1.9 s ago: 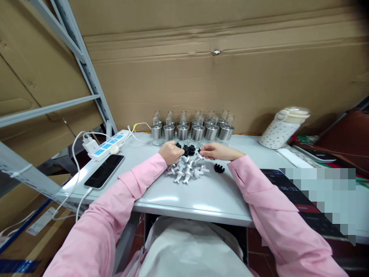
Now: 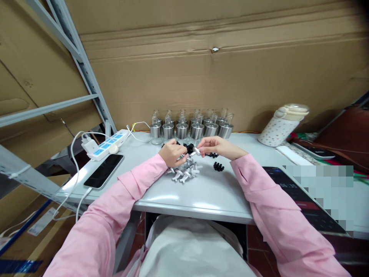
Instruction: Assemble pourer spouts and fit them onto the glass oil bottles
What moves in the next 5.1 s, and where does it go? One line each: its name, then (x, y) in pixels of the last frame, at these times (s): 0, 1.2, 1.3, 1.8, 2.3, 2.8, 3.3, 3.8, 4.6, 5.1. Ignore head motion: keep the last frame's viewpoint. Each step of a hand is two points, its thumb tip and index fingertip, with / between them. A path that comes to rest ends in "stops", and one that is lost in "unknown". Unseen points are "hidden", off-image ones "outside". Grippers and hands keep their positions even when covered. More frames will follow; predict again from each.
silver pourer spout: (196, 152) (199, 160) (198, 161) (198, 161) (195, 161) stops
small black spout tip: hidden hidden hidden hidden hidden hidden (209, 161) (199, 158) (196, 155) hidden
left hand: (186, 155)/(184, 155) (193, 159)/(190, 160) (196, 163)/(191, 160) (195, 161)/(193, 159) (194, 157)/(189, 158) stops
right hand: (199, 151)/(199, 150) (198, 157)/(206, 160) (198, 157)/(206, 161) (199, 156)/(206, 160) (205, 156)/(207, 157) (216, 162)/(216, 162) (209, 160)/(210, 162) (203, 158)/(202, 156) (197, 157)/(198, 156) (197, 153)/(189, 157)

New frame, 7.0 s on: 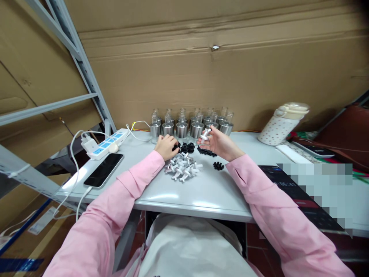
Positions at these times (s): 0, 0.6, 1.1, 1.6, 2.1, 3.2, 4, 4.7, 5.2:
silver pourer spout: (205, 135) (202, 137) (198, 142) (197, 145) (196, 149) (199, 153) (197, 152) stops
black pourer stopper: (176, 145) (183, 144) (190, 148) (192, 150) (191, 156) (194, 163) stops
left hand: (180, 149)/(177, 146) (187, 146)/(183, 142) (192, 154)/(187, 150) (192, 158)/(186, 150) (196, 167)/(197, 146) (199, 173)/(201, 155) (198, 168)/(200, 159) (198, 165)/(199, 160) (201, 167)/(197, 157)
right hand: (210, 126)/(204, 133) (207, 131)/(203, 134) (200, 134)/(198, 137) (199, 138)/(197, 140) (197, 141)/(195, 144) (198, 143)/(198, 149) (194, 143)/(192, 151) (195, 143)/(192, 151) (193, 147)/(191, 150)

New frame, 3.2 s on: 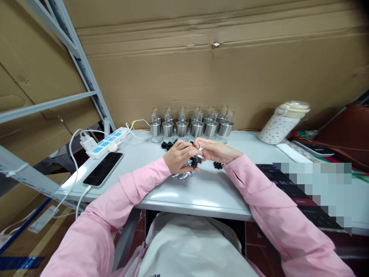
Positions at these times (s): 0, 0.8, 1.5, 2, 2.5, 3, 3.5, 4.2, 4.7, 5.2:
black pourer stopper: (194, 162) (195, 162) (195, 162) (195, 160) (189, 147) (191, 148) (192, 147) (191, 147) (188, 150) (188, 151)
left hand: (200, 172)/(201, 154) (199, 167)/(200, 158) (198, 164)/(199, 159) (201, 166)/(198, 156) (195, 153)/(189, 143) (195, 152)/(191, 145) (190, 150)/(190, 146) (191, 153)/(191, 140) (191, 156)/(194, 136) (187, 155)/(196, 140)
right hand: (198, 142)/(198, 148) (195, 142)/(193, 150) (195, 142)/(193, 150) (193, 146)/(191, 149) (192, 150)/(188, 145) (192, 151)/(189, 146) (194, 153)/(190, 145) (193, 153)/(192, 144) (190, 156)/(186, 149) (191, 155)/(185, 153)

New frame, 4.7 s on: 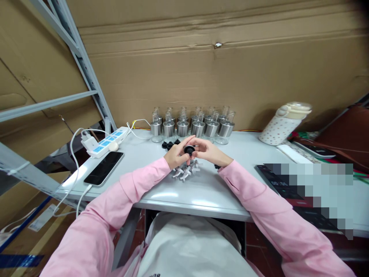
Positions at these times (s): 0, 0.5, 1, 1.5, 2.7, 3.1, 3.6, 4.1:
left hand: (192, 156)/(195, 136) (188, 155)/(196, 140) (186, 156)/(200, 144) (186, 155)/(201, 145) (191, 154)/(199, 145) (190, 154)/(199, 144) (189, 149)/(191, 136) (190, 150)/(189, 141)
right hand: (191, 156)/(187, 149) (191, 155)/(186, 153) (191, 156)/(189, 155) (192, 155)/(192, 153) (191, 156)/(187, 155) (191, 156)/(190, 154) (193, 149)/(191, 139) (193, 150)/(197, 127)

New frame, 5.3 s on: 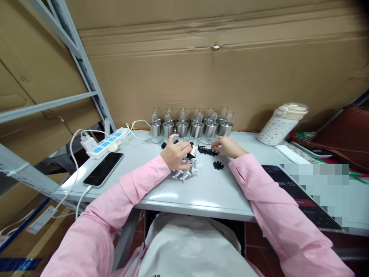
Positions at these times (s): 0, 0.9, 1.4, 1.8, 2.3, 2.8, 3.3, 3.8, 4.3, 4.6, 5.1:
silver pourer spout: (193, 150) (191, 149) (191, 149) (191, 149) (192, 150) (192, 150) (194, 156) (194, 160) (195, 161) (196, 162) (197, 157)
black pourer stopper: (190, 156) (188, 155) (188, 155) (188, 155) (189, 155) (189, 156) (189, 162) (190, 166) (191, 167) (192, 168) (193, 164)
black spout lever lid: (214, 149) (203, 140) (194, 144) (194, 143) (193, 143) (193, 144) (195, 148) (199, 154) (199, 155) (199, 157) (199, 151)
left hand: (187, 160)/(190, 153) (187, 158)/(189, 152) (187, 157)/(188, 151) (187, 157)/(188, 151) (187, 158)/(189, 150) (188, 159)/(189, 151) (188, 165)/(189, 157) (189, 168)/(190, 161) (189, 168)/(190, 163) (191, 170)/(190, 164) (191, 164)/(193, 157)
right hand: (213, 148)/(211, 149) (205, 142)/(207, 143) (196, 147)/(200, 146) (196, 147)/(200, 146) (196, 148)/(199, 148) (196, 151)/(199, 149) (200, 155)/(197, 152) (204, 161)/(194, 157) (201, 162)/(192, 155) (201, 164)/(194, 157) (200, 157)/(194, 151)

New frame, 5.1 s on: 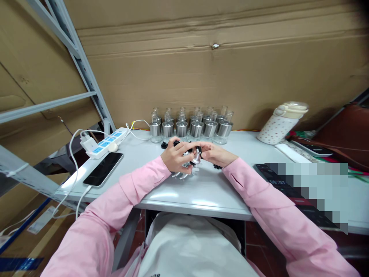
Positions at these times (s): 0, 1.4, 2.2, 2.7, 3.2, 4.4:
silver pourer spout: (197, 157) (210, 135) (221, 139) (225, 138) hidden hidden
black pourer stopper: (193, 163) (208, 139) hidden hidden hidden hidden
black spout lever lid: (199, 150) (211, 128) (220, 132) (228, 134) (231, 124) (229, 138)
glass oil bottle with steel sleeve: (224, 129) (224, 129) (224, 129) (224, 129) (232, 126) (214, 166)
left hand: (191, 163)/(192, 157) (188, 152)/(194, 142) (188, 152)/(193, 144) (189, 152)/(194, 144) (188, 153)/(194, 145) (201, 190)/(198, 169)
right hand: (200, 156)/(194, 150) (212, 127)/(210, 135) (220, 123)/(223, 139) (226, 123)/(227, 134) (223, 124)/(232, 115) (215, 149)/(222, 145)

